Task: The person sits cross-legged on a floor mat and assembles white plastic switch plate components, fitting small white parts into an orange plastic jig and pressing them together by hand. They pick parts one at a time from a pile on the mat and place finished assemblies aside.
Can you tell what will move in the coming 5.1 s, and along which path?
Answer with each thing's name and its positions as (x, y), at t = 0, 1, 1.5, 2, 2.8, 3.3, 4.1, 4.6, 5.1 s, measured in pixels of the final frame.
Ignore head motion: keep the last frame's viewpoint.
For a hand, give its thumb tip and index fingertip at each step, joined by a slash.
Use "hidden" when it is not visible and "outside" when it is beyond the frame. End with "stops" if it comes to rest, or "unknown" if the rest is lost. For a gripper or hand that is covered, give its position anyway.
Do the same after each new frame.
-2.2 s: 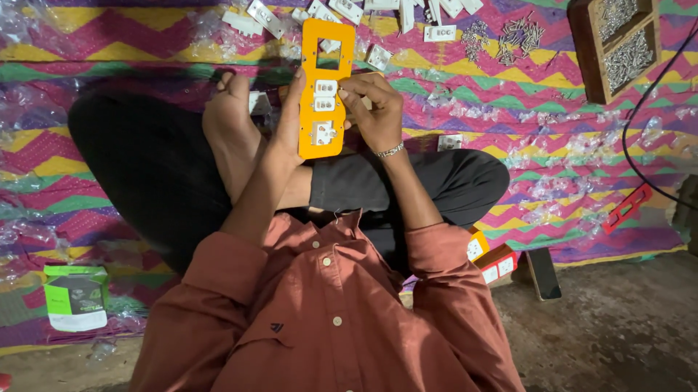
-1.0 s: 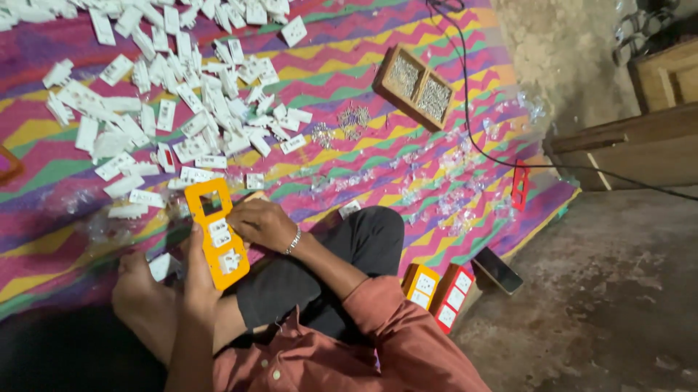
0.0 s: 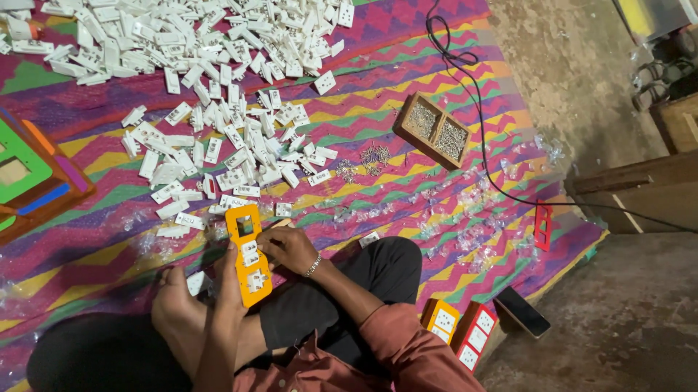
orange switch plate with white switches: (250, 254) (252, 253) (256, 253) (250, 253) (233, 252) (236, 252) (229, 259) (281, 271) (266, 254)
left hand: (230, 244)/(252, 242) (234, 244)/(254, 241) (234, 244)/(255, 239) (222, 245)/(252, 238) (207, 249)/(235, 234) (210, 247)/(235, 234) (197, 257)/(215, 244) (298, 282)/(270, 240) (278, 266)/(259, 239)
right hand: (260, 246)/(260, 240) (261, 243)/(264, 239) (261, 240)/(269, 242) (260, 242)/(262, 237) (261, 253)/(247, 235) (269, 249)/(251, 228) (264, 244)/(244, 248) (371, 160)/(373, 154) unknown

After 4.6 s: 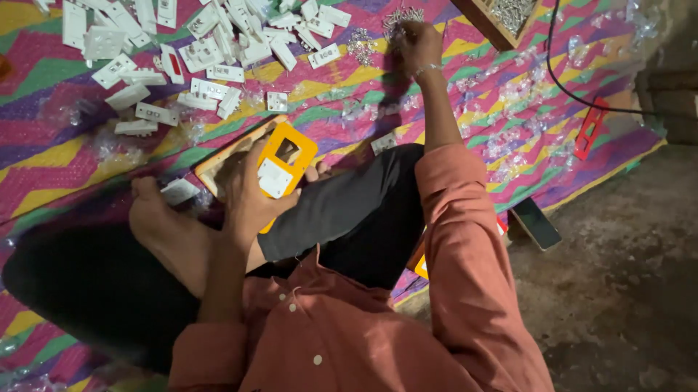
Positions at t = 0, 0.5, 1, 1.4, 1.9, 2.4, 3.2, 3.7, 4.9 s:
orange switch plate with white switches: (275, 177) (256, 157) (247, 152) (258, 153) (261, 154) (268, 151) (269, 143) (266, 150) (258, 140)
left hand: (295, 189)/(259, 140) (271, 171)/(246, 139) (259, 158)/(241, 136) (264, 162)/(246, 138) (268, 161)/(246, 146) (269, 165)/(248, 146) (264, 157)/(247, 144) (267, 160)/(245, 149) (277, 175)/(258, 135)

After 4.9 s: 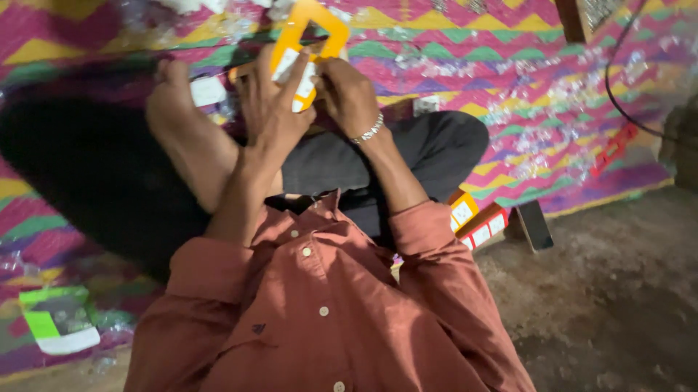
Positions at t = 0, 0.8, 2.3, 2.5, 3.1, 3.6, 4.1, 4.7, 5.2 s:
orange switch plate with white switches: (300, 60) (295, 69) (281, 58) (278, 53) (283, 54) (299, 54) (303, 57) (310, 58) (312, 66)
left hand: (307, 106)/(305, 53) (299, 113)/(299, 62) (292, 98)/(282, 45) (287, 93)/(280, 47) (292, 96)/(286, 51) (306, 99)/(301, 56) (314, 103)/(307, 58) (317, 105)/(323, 49) (317, 105)/(311, 51)
right hand: (316, 81)/(322, 68) (304, 88)/(320, 80) (560, 26)/(533, 41) (537, 23)/(524, 36) unknown

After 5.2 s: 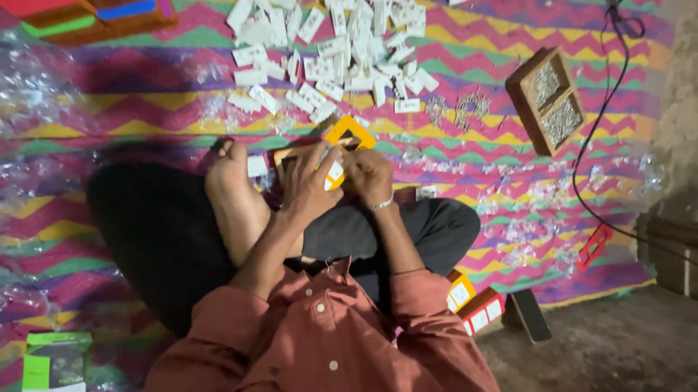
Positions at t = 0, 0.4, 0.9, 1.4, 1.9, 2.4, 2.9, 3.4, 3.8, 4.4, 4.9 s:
orange switch plate with white switches: (337, 159) (335, 157) (332, 148) (328, 141) (312, 138) (322, 139) (328, 136) (327, 137) (329, 146) (345, 159) (342, 152)
left hand: (337, 189)/(338, 148) (336, 185)/(336, 155) (334, 183)/(333, 153) (334, 176)/(334, 147) (321, 170)/(316, 144) (322, 169)/(318, 141) (323, 165)/(319, 136) (324, 164)/(320, 136) (315, 157)/(318, 134) (333, 172)/(337, 148) (329, 165)/(333, 146)
right hand: (347, 159)/(350, 155) (341, 162)/(346, 157) (342, 164)/(344, 156) (415, 143)/(421, 127) (428, 114)/(432, 107) (429, 109)/(433, 107) (426, 110)/(435, 106) (430, 108)/(436, 107) (422, 100)/(423, 102) (384, 123)/(380, 124) (377, 125)/(375, 126)

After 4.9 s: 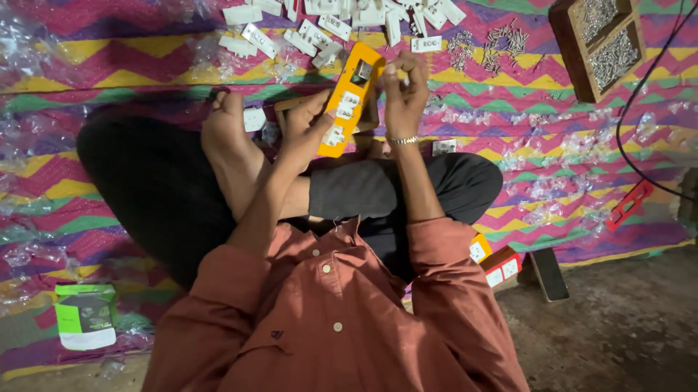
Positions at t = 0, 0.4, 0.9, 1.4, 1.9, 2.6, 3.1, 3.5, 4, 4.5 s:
right hand: (387, 67)/(386, 68) (354, 104)/(350, 94) (355, 98)/(354, 91) (357, 90)/(358, 87) (360, 94)/(365, 84) (351, 97)/(357, 95) (348, 103)/(355, 98) stops

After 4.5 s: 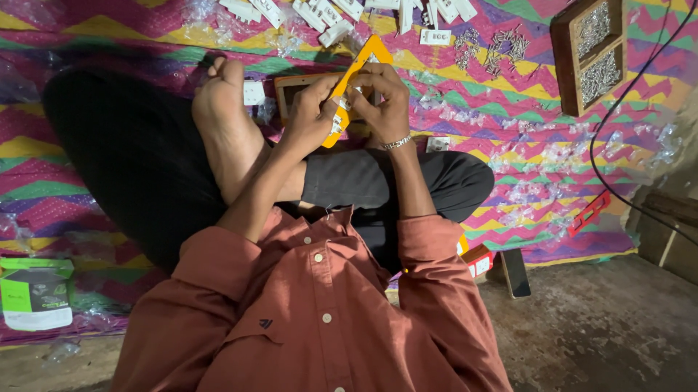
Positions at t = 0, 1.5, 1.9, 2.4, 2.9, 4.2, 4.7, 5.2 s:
orange switch plate with white switches: (350, 93) (346, 91) (348, 90) (354, 86) (359, 87) (337, 86) (319, 77) (321, 84)
left hand: (337, 100)/(346, 81) (333, 98)/(342, 79) (338, 98)/(346, 78) (338, 99)/(341, 68) (343, 100)/(349, 70) (321, 72)/(328, 51) (334, 85)/(304, 37) (334, 86)/(331, 68)
right hand: (353, 92)/(356, 83) (347, 87)/(352, 78) (362, 88)/(371, 86) (404, 64)/(394, 63) (355, 83)/(364, 69) (336, 73)/(338, 59) (346, 76)/(336, 78) (346, 78)/(340, 86)

